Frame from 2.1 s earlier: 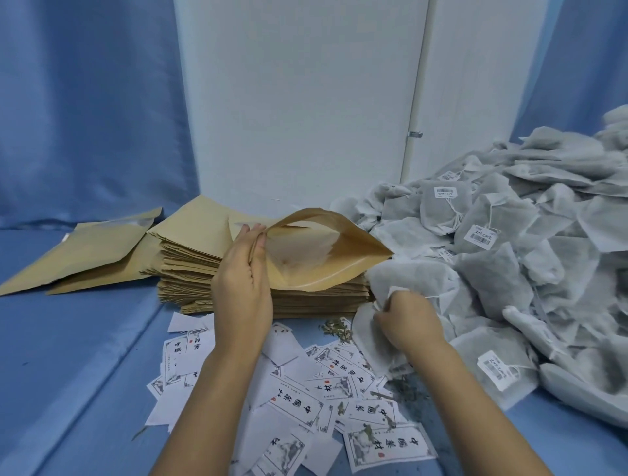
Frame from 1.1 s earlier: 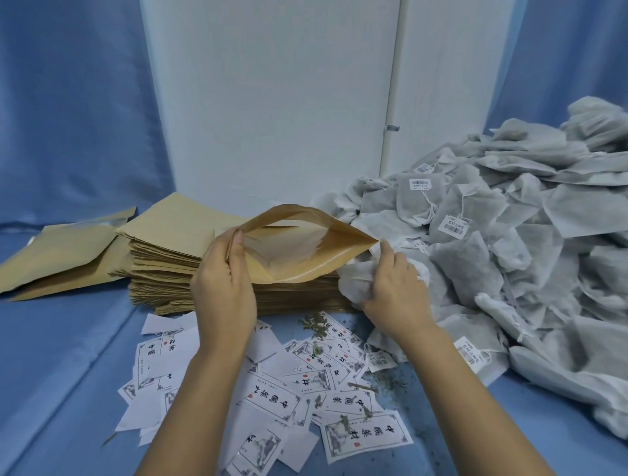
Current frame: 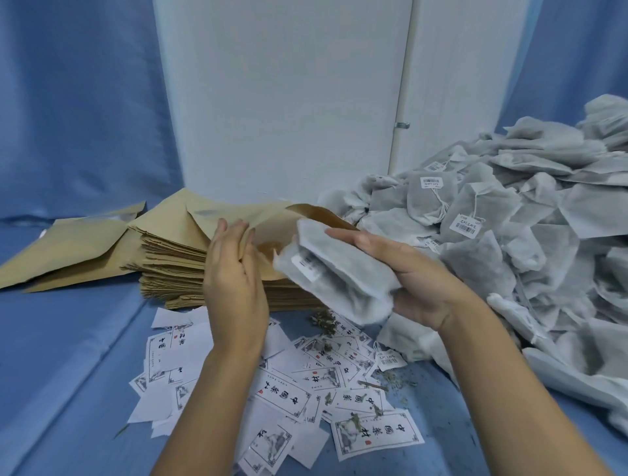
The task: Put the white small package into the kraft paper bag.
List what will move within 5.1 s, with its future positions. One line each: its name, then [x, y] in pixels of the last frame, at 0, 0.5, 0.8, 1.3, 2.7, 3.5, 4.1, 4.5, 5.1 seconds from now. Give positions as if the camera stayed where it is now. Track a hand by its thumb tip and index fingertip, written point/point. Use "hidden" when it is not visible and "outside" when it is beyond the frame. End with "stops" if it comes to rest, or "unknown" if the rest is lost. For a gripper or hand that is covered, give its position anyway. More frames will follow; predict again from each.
kraft paper bag with window: [270, 231] [296, 242] [293, 243] [298, 236] [316, 233] [318, 234] [305, 225] [295, 228] [313, 231]
pair of white sachets: [336, 273] [320, 269] [300, 262] [291, 241] [309, 229] [309, 230] [296, 228] hidden hidden
pair of white sachets: [397, 226] [397, 226] [397, 226] [397, 226] [435, 240] [414, 266] [377, 263] [342, 237] hidden
left hand: [245, 238]/[247, 225] [288, 246]/[284, 231] [265, 244]/[266, 232] [268, 226]/[268, 223] [270, 217]/[274, 217] [269, 220]/[275, 218] [274, 217]/[280, 221] [287, 233]/[287, 225] [295, 229]/[291, 223]
right hand: [351, 240]/[319, 236] [324, 245]/[343, 251] [314, 246]/[304, 253] [308, 237]/[307, 246] [440, 244]/[465, 204] [407, 269]/[426, 251] [368, 249]/[358, 232] [337, 221]/[334, 230] [316, 224]/[306, 237]

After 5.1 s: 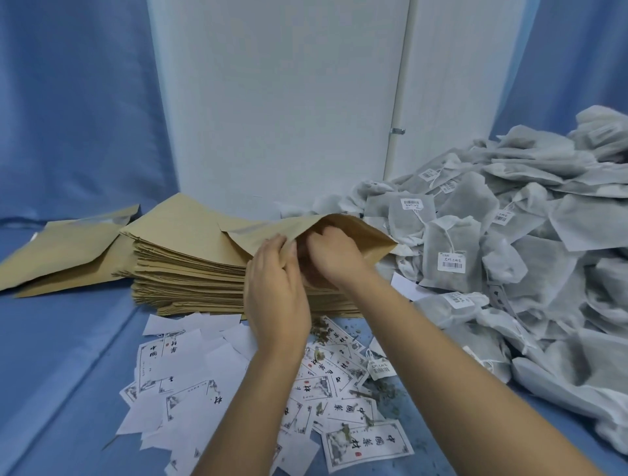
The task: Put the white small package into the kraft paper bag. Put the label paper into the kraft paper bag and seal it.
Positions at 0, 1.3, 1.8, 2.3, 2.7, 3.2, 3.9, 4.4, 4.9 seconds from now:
kraft paper bag with window: [306, 240] [313, 233] [302, 237] [310, 241] [317, 242] [320, 242] [308, 241] [308, 244] [303, 254]
white sachet: hidden [380, 262] [345, 237] [336, 237] [329, 238] [322, 238] [308, 237] [306, 244] [303, 253]
white printed label paper: [409, 288] [409, 288] [409, 288] [409, 288] [409, 288] [400, 287] [350, 245] [294, 259] [290, 275]
left hand: [288, 239]/[284, 232] [271, 223]/[280, 228] [287, 236]/[287, 232] [300, 254]/[290, 241] [308, 255]/[298, 239] [289, 235]/[293, 235] [281, 237]/[286, 235] [268, 249]/[279, 243] [259, 242]/[269, 247]
right hand: [309, 233]/[300, 244] [376, 280]/[376, 266] [360, 238]/[355, 213] [305, 250]/[301, 248] [307, 245]/[299, 246] [390, 281]/[384, 280] [364, 244]/[360, 216] [315, 258]/[305, 261] [296, 288]/[293, 323]

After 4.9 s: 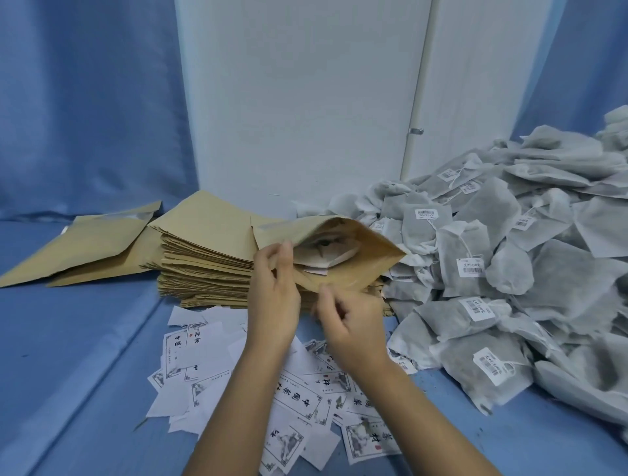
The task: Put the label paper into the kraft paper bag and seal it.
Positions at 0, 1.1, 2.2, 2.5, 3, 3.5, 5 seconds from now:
kraft paper bag with window: [326, 250] [336, 252] [330, 251] [331, 252] [314, 251] [290, 251] [262, 251]
left hand: [284, 238]/[291, 243] [311, 275]/[304, 284] [308, 275]/[303, 286] [300, 272]/[295, 282] [304, 273]/[306, 285] [308, 276]/[306, 287] [296, 279]/[302, 294]
right hand: [319, 283]/[315, 318] [325, 271]/[331, 287] [347, 272]/[352, 284] [352, 275]/[358, 284] [327, 276]/[335, 289] [327, 277]/[336, 292] [318, 275]/[316, 296]

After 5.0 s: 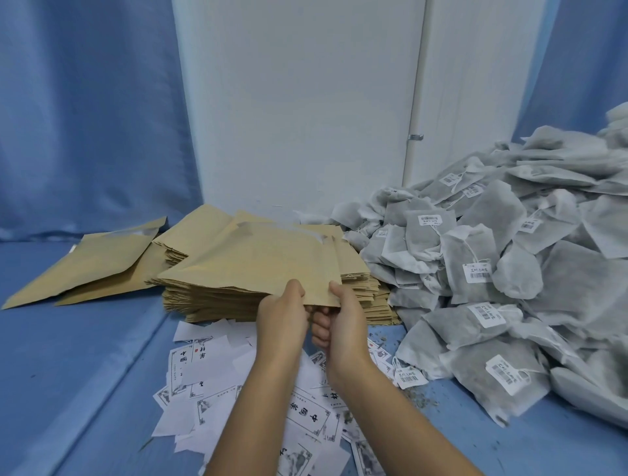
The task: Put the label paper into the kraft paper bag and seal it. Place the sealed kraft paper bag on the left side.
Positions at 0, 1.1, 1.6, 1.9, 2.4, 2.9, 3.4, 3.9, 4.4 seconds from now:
kraft paper bag with window: [265, 263] [306, 260] [307, 262] [302, 262] [238, 245] [85, 230] [82, 244] stops
kraft paper bag with window: [198, 231] [198, 231] [198, 231] [198, 231] [198, 231] [198, 231] [216, 241] [251, 246] [260, 203]
left hand: [300, 290]/[306, 305] [283, 286]/[277, 297] [246, 287]/[256, 292] [262, 274]/[269, 275] [236, 270]/[226, 250] [72, 224]/[118, 223] [145, 257]/[152, 241] [206, 248]/[208, 251] [268, 259]/[301, 219]
right hand: [322, 286]/[321, 307] [345, 289]/[356, 305] [345, 289]/[356, 303] [332, 291]/[338, 302] [288, 288]/[291, 276] [124, 201]/[144, 206] [234, 282]/[249, 270] [286, 283]/[270, 271] [295, 289]/[278, 269]

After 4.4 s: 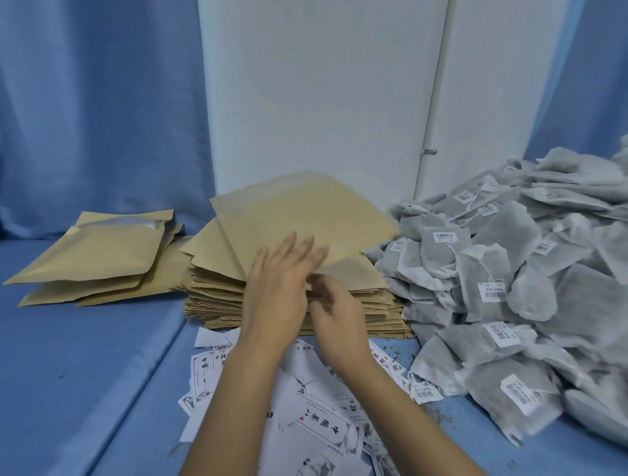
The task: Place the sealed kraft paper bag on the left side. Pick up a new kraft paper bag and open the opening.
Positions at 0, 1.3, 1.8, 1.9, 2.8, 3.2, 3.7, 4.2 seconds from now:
kraft paper bag with window: [299, 226] [316, 267] [326, 268] [335, 277] [308, 271] [304, 274] [315, 282] [330, 280]
left hand: [293, 273]/[325, 235] [332, 293]/[336, 270] [319, 312]/[328, 269] [288, 325]/[302, 279] [309, 315]/[316, 293] [289, 298]/[288, 294] [263, 282]/[259, 253] [307, 278]/[296, 258]
right hand: [316, 302]/[300, 282] [336, 308]/[351, 310] [340, 297]/[335, 291] [359, 292]/[351, 290] [356, 304]/[326, 262] [343, 295]/[344, 262] [371, 298]/[364, 260] [378, 251]/[381, 251]

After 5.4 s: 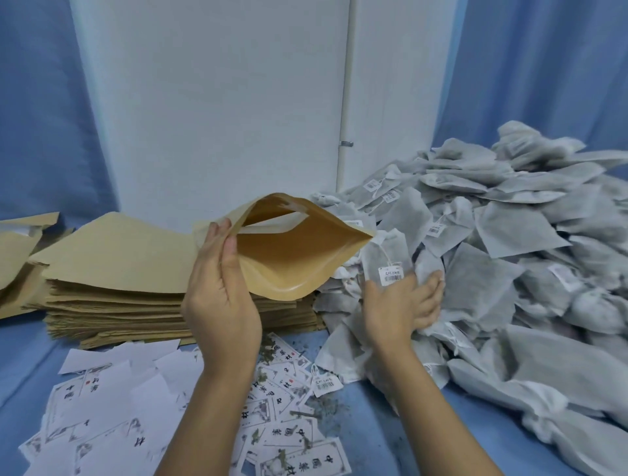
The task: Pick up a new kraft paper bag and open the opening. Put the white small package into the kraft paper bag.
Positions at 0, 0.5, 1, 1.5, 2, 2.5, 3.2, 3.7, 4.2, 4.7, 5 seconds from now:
kraft paper bag with window: [285, 245] [281, 248] [282, 248] [257, 240] [238, 247] [233, 256] [249, 257] [243, 265] [244, 265] [238, 248] [233, 254]
pair of white tagged sachets: [387, 263] [377, 260] [376, 266] [365, 274] [298, 331] [268, 278] [248, 267] [233, 258] [233, 257] [226, 242] [221, 249]
pair of white tagged sachets: [344, 243] [344, 243] [344, 243] [344, 243] [344, 243] [344, 243] [344, 243] [344, 243] [348, 256] [337, 259] [322, 310]
left hand: [228, 245]/[213, 221] [215, 249]/[217, 228] [213, 251]/[220, 239] [184, 247]/[194, 235] [178, 253]/[181, 234] [231, 264]/[232, 250] [226, 264]/[229, 250] [193, 258]/[197, 246] [188, 256]/[197, 249] [165, 255]/[175, 242] [182, 259]/[184, 246]
right hand: [373, 280]/[409, 272] [366, 289]/[357, 290] [369, 275]/[412, 264] [351, 278]/[383, 234] [306, 308]/[278, 290] [267, 257]/[266, 264] [238, 269]/[229, 276] [338, 271]/[329, 270] [324, 295]/[329, 266] [338, 256]/[353, 232] [315, 282]/[294, 261]

